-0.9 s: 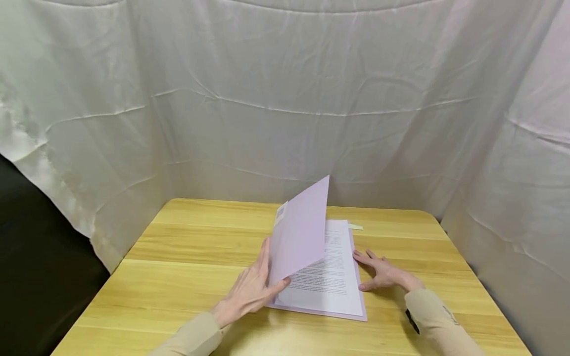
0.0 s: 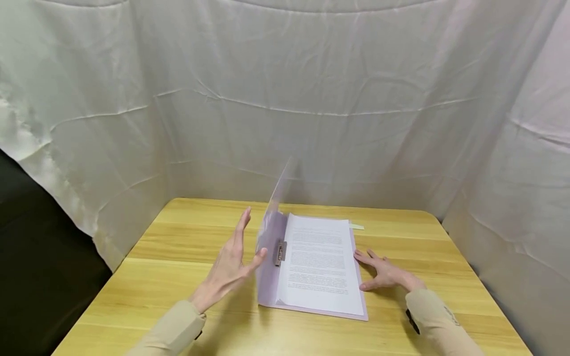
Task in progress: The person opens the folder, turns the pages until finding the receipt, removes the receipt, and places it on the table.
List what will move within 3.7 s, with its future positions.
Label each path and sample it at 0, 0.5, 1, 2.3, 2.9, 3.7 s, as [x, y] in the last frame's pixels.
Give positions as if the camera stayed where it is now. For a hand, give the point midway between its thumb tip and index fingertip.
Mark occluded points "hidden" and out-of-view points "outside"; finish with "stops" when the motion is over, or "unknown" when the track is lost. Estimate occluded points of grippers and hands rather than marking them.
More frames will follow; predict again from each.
lilac clip folder: [292, 259] [285, 258] [279, 258] [274, 258] stops
left hand: [258, 230] [245, 229] [226, 227] [229, 240] [253, 249] [270, 251]
right hand: [358, 272] [358, 271] [358, 271] [349, 257] [350, 252] [347, 248]

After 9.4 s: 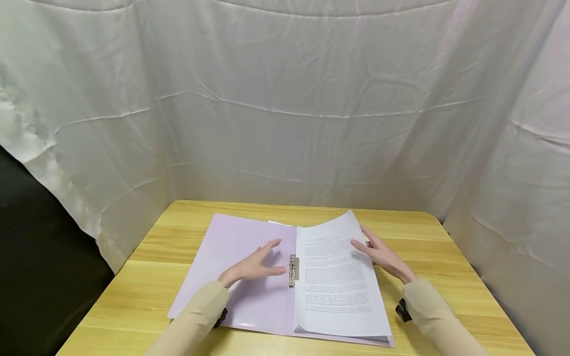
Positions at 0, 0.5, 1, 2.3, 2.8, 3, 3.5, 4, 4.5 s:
white page full of text: [335, 274] [332, 269] [323, 266] [309, 267] [293, 266] [290, 266] [280, 268] [271, 271] [267, 273]
left hand: [285, 254] [285, 249] [289, 245] [291, 232] [292, 232] [289, 237] [272, 243] [256, 246] [251, 250]
right hand: [355, 232] [357, 226] [347, 225] [327, 230] [325, 231] [325, 233] [332, 243] [339, 255] [345, 250]

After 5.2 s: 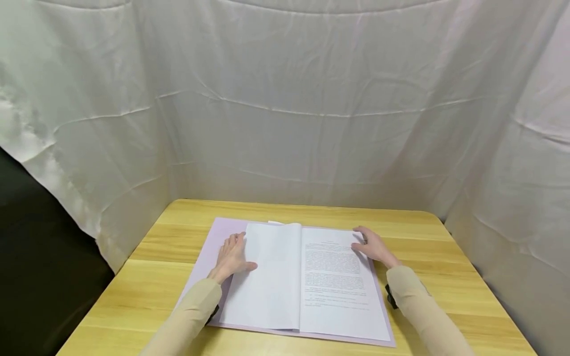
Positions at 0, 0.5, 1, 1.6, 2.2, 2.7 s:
left hand: [252, 249] [260, 252] [264, 258] [264, 259] unknown
right hand: [354, 237] [355, 234] [357, 230] stops

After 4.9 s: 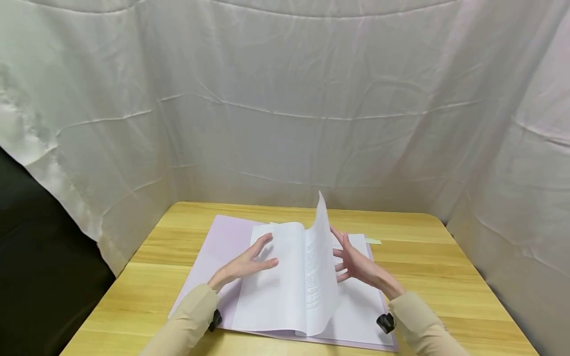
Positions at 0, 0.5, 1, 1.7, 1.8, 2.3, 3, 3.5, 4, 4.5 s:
white page with heading and paragraphs: [321, 268] [301, 268] [286, 268] [278, 272] [277, 272] [271, 274] stops
left hand: [276, 246] [282, 241] [282, 244] [268, 246] [265, 247] [257, 250] [256, 252] [260, 254] [266, 257] [271, 261]
right hand: [338, 230] [331, 233] [331, 239] [339, 263] [340, 264] [342, 267] [343, 261] [349, 249] [352, 244] [354, 238]

